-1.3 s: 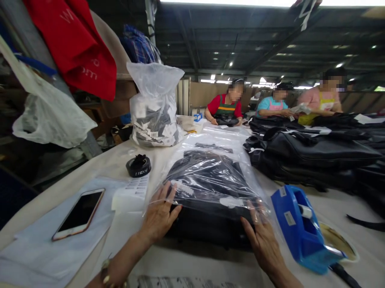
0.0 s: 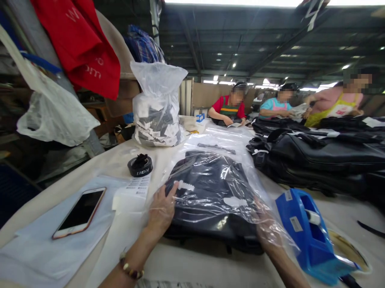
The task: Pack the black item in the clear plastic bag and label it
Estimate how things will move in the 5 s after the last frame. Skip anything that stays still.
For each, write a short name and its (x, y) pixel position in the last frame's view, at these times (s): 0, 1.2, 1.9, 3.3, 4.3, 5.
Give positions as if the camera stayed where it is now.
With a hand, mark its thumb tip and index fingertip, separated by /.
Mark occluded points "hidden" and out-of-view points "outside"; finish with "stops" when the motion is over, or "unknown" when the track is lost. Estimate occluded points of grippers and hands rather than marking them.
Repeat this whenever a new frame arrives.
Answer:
black backpack: (212, 200) (211, 199) (212, 181) (212, 182) (199, 190) (200, 192)
clear plastic packing bag: (214, 192) (213, 197) (212, 176) (209, 182) (199, 195) (199, 195)
left hand: (172, 194)/(176, 182) (151, 219)/(147, 216) (166, 195)/(165, 202) (187, 214)/(190, 212) (195, 253)/(203, 238) (211, 215)/(221, 202)
right hand: (253, 208)/(251, 197) (213, 225)/(209, 210) (223, 195)/(218, 189) (223, 196)/(217, 189) (207, 214)/(201, 202) (253, 236)/(251, 243)

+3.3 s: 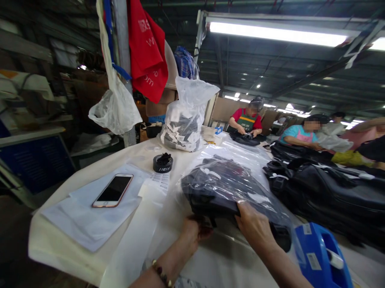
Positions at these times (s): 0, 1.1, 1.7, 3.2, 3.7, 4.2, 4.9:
black backpack: (232, 194) (217, 199) (217, 201) (219, 202) (223, 199) (219, 203) (219, 205)
clear plastic packing bag: (229, 194) (217, 202) (216, 203) (219, 202) (223, 198) (219, 203) (218, 212)
left hand: (203, 218)/(206, 217) (209, 256)/(217, 245) (225, 226)/(236, 216) (219, 223)/(229, 213) (223, 224)/(233, 207) (222, 226)/(232, 207) (218, 218)/(215, 193)
right hand: (241, 210)/(236, 202) (222, 223)/(218, 211) (267, 258)/(262, 267) unknown

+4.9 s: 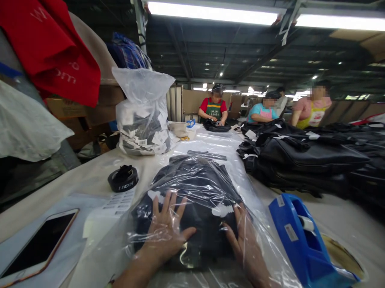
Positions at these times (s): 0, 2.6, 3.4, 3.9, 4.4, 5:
black backpack: (192, 212) (195, 201) (198, 211) (197, 209) (198, 211) (192, 206)
clear plastic packing bag: (192, 220) (193, 203) (194, 217) (191, 220) stops
left hand: (193, 228)/(186, 199) (185, 215)/(188, 199) outside/(107, 268) (94, 255)/(103, 247) outside (173, 258)/(179, 219)
right hand: (227, 226)/(234, 207) (177, 216)/(174, 199) (169, 239)/(168, 207) (170, 235)/(169, 207) (167, 245)/(167, 210) (178, 246)/(173, 221)

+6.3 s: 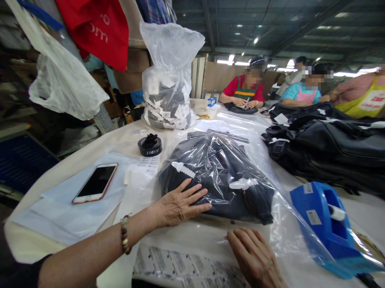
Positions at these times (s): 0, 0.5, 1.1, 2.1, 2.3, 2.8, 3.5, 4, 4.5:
clear plastic packing bag: (217, 186) (217, 177) (215, 177) (217, 178) (213, 177) (213, 178) (214, 178) (210, 177) (210, 177)
left hand: (195, 211)/(209, 208) (207, 222)/(207, 213) (209, 210)/(204, 212) (216, 201)/(239, 207) (222, 211)/(243, 210) (239, 207)/(256, 209) (236, 208)/(260, 210) stops
right hand: (238, 241)/(226, 235) (230, 203)/(233, 212) (258, 233)/(254, 233) (267, 209)/(274, 220) (266, 210)/(275, 219) (276, 210)/(274, 213) (343, 214)/(335, 214) (359, 235)/(356, 250) (374, 237)/(362, 245)

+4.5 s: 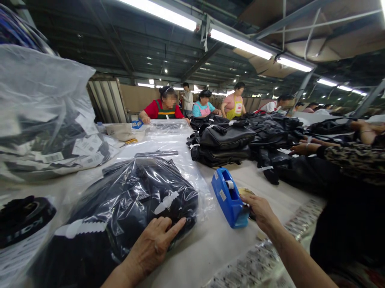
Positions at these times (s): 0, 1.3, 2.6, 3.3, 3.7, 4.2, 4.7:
black backpack: (125, 218) (128, 216) (128, 216) (138, 210) (134, 217) stops
clear plastic packing bag: (126, 218) (130, 215) (129, 218) (139, 211) (136, 218) stops
left hand: (163, 231)/(184, 219) (170, 231)/(180, 214) (172, 230)/(174, 212) (173, 231)/(175, 212) outside outside outside
right hand: (239, 194)/(240, 201) (232, 253)/(240, 263) (184, 213)/(186, 200) (187, 244)/(171, 235) (183, 249)/(170, 236) (188, 245)/(171, 235) (183, 251)/(172, 233)

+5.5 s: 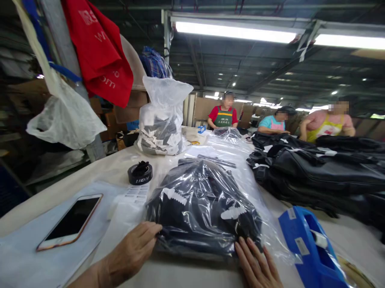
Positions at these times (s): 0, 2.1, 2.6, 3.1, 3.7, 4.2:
black backpack: (203, 208) hidden (201, 213) (193, 213) (190, 208) (188, 209)
clear plastic packing bag: (205, 208) hidden (202, 213) (193, 213) (190, 208) (188, 209)
right hand: (248, 267)/(235, 247) outside unknown

